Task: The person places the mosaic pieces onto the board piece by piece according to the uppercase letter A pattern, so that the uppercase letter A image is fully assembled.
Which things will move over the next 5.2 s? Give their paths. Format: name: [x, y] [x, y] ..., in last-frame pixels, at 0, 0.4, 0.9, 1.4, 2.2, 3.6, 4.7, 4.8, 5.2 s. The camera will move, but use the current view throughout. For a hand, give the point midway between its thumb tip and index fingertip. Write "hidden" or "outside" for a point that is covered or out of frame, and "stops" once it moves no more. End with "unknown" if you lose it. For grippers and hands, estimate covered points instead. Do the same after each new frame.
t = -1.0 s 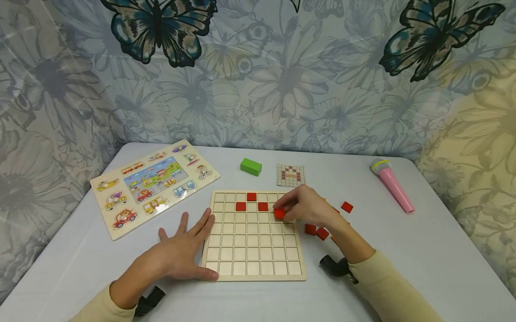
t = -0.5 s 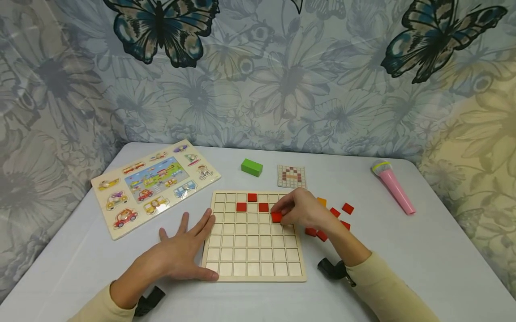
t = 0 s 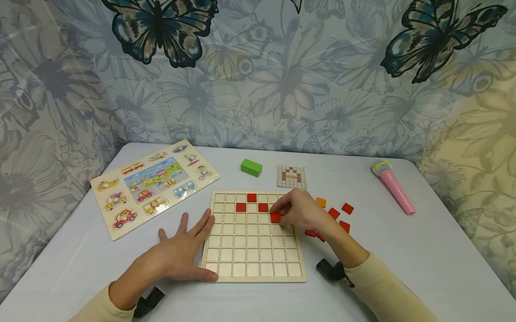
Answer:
right hand: [284, 219] [283, 220] [282, 219] [288, 215] [316, 210] [355, 205] [354, 211] stops

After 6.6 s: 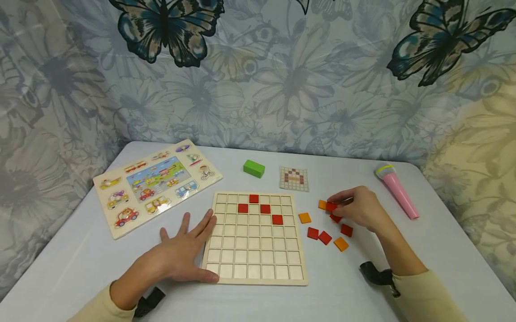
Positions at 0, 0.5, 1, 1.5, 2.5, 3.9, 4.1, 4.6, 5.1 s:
red square mosaic tile: [331, 207] [305, 204] [283, 208] [259, 211] [234, 217] stops
right hand: [338, 208] [313, 206] [290, 211] [266, 215] [242, 220] [238, 221] [238, 222] [242, 219] [266, 208]

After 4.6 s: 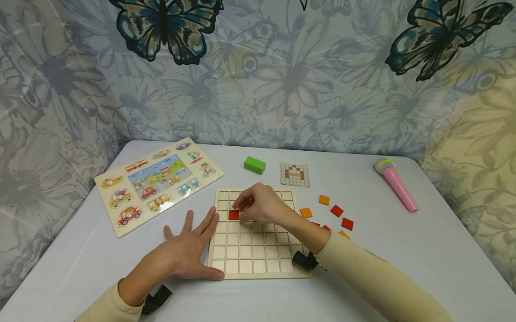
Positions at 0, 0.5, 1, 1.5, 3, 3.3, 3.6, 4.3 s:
right hand: [245, 215] [268, 204] [305, 192] [333, 190] [343, 212] [343, 212] [343, 209] [337, 205]

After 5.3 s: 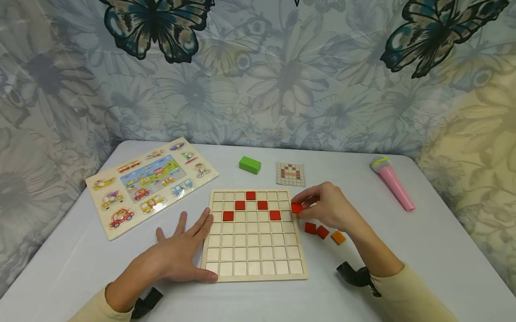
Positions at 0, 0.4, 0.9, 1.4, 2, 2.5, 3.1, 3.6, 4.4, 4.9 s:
red square mosaic tile: [297, 207] [285, 209] [279, 215] [277, 222] [277, 226] stops
right hand: [303, 210] [291, 212] [287, 220] [287, 225] [285, 228] [286, 228] [286, 229] [285, 229] [289, 222] [302, 221]

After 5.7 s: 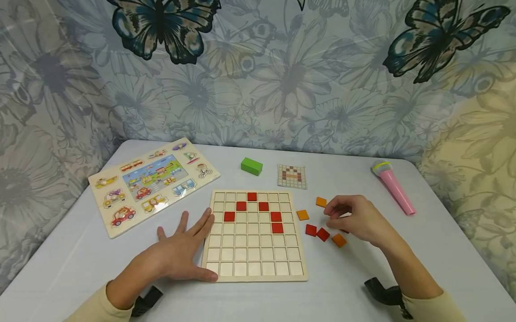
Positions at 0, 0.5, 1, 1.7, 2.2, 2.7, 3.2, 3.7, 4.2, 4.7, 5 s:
red square mosaic tile: [345, 230] [345, 230] [345, 230] [345, 226] [344, 226] [344, 226] [342, 223] [335, 219] [317, 215] [291, 217] [275, 219]
right hand: [333, 221] [346, 219] [351, 224] [352, 227] [353, 229] [353, 226] [351, 224] [343, 221] [325, 217] [297, 220] [283, 222]

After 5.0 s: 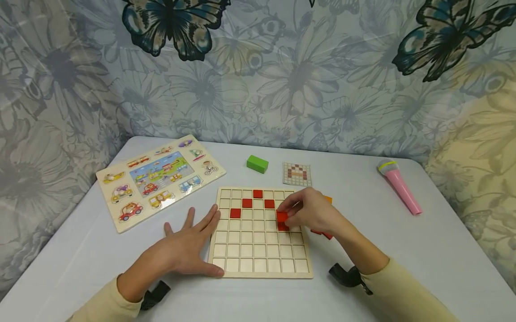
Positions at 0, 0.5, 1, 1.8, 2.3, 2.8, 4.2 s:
red square mosaic tile: [282, 216] [257, 219] [242, 222] [235, 224] stops
right hand: [290, 220] [265, 223] [250, 225] [244, 226] [244, 227] [244, 227] [259, 221]

